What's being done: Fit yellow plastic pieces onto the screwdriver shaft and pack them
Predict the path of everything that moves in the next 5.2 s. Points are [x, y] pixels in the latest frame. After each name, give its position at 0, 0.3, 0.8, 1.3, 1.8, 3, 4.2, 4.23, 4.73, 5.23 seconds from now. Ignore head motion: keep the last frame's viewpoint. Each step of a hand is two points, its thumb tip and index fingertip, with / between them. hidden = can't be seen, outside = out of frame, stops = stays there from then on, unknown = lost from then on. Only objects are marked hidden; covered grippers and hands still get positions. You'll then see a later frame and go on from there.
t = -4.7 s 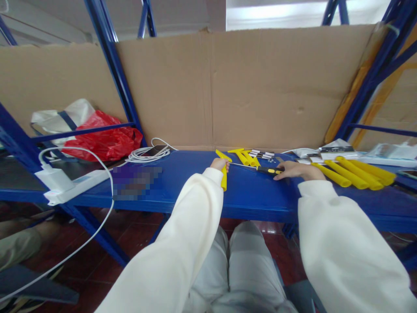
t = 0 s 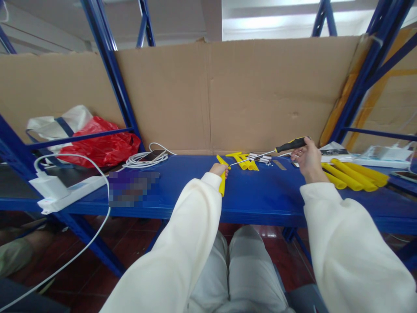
right hand: [302, 134]/[302, 142] [307, 132]/[303, 144] [304, 133]/[305, 144] [307, 130]/[310, 148] [306, 132]/[307, 143] [305, 143]/[308, 144] [300, 138]/[304, 145] [301, 138]/[305, 145] [298, 136]/[300, 145] unknown

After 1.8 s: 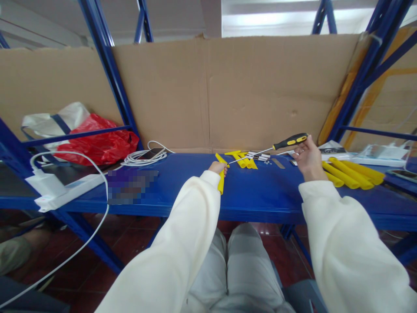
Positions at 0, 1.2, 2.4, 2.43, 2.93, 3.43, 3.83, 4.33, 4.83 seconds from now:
right hand: [305, 131]/[305, 141] [303, 142]/[306, 143] [299, 136]/[303, 144] [299, 136]/[303, 143] [296, 135]/[299, 143] unknown

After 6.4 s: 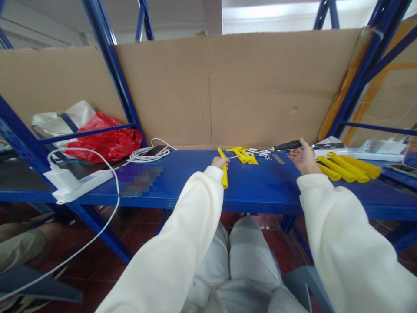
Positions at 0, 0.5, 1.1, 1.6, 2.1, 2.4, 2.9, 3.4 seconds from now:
black and yellow screwdriver: [272, 149] [273, 149] [272, 147] [272, 148] [273, 148] [273, 150] [263, 154] [257, 164]
right hand: [299, 132]/[301, 147] [299, 131]/[301, 144] [298, 131]/[294, 142] [297, 134]/[296, 144] [297, 134]/[298, 144] [296, 137]/[296, 144] [284, 144]/[284, 147] [268, 156]/[273, 159]

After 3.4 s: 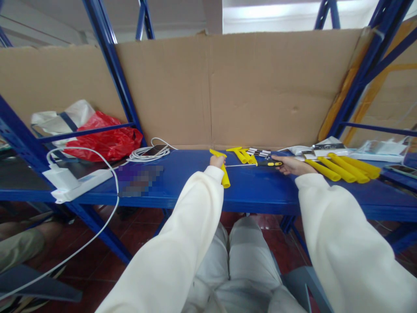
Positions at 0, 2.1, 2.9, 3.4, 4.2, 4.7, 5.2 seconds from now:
yellow plastic scraper: [222, 168] [234, 168] stops
left hand: [226, 159]/[227, 157] [237, 163]/[245, 156] stops

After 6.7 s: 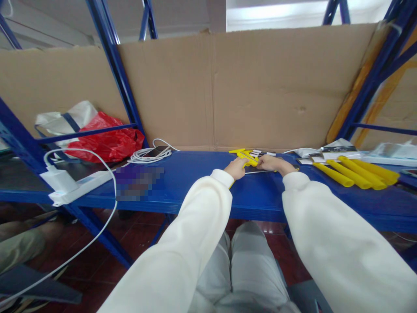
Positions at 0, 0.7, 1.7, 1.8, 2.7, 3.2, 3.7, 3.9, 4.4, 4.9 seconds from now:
yellow plastic scraper: [240, 167] [242, 166] [240, 164] [240, 164] [241, 160] [238, 162] [239, 153] [230, 147] [234, 159] [235, 162]
thin metal scraper blade: [257, 163] [251, 157] [250, 154] [250, 154] [249, 150] [248, 152] [249, 143] [234, 134] hidden hidden
left hand: [241, 169]/[249, 162] [242, 169]/[251, 163] [242, 166]/[252, 159] [242, 166]/[252, 158] [240, 165]/[251, 156] [236, 167]/[249, 159] [234, 161]/[248, 147] [231, 154]/[235, 135] [237, 162]/[237, 145] [240, 163]/[238, 146]
right hand: [256, 169]/[258, 169] [252, 162]/[254, 163] [253, 158]/[253, 159] [253, 158]/[253, 160] [254, 158]/[252, 158] [252, 161]/[253, 161] [256, 152]/[258, 153] [272, 155]/[269, 154] [280, 160]/[277, 162] unknown

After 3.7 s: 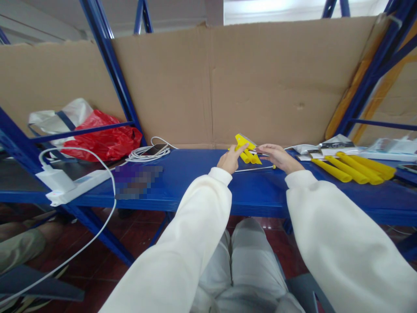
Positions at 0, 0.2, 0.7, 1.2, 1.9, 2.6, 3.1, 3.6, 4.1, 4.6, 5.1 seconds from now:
yellow plastic scraper: [238, 150] [229, 144] [233, 157] [234, 159] [236, 162] [236, 162] [236, 162] [236, 164] stops
thin metal scraper blade: [248, 140] [233, 131] hidden hidden hidden hidden hidden hidden hidden hidden hidden
left hand: [233, 158]/[247, 144] [230, 152]/[234, 132] [236, 159]/[236, 142] [239, 160]/[237, 144] [242, 163]/[239, 146] [243, 163]/[239, 146] [242, 162]/[239, 146] [244, 160]/[239, 147] [248, 163]/[244, 150] stops
right hand: [255, 149]/[257, 150] [271, 152]/[268, 151] [279, 157]/[276, 159] unknown

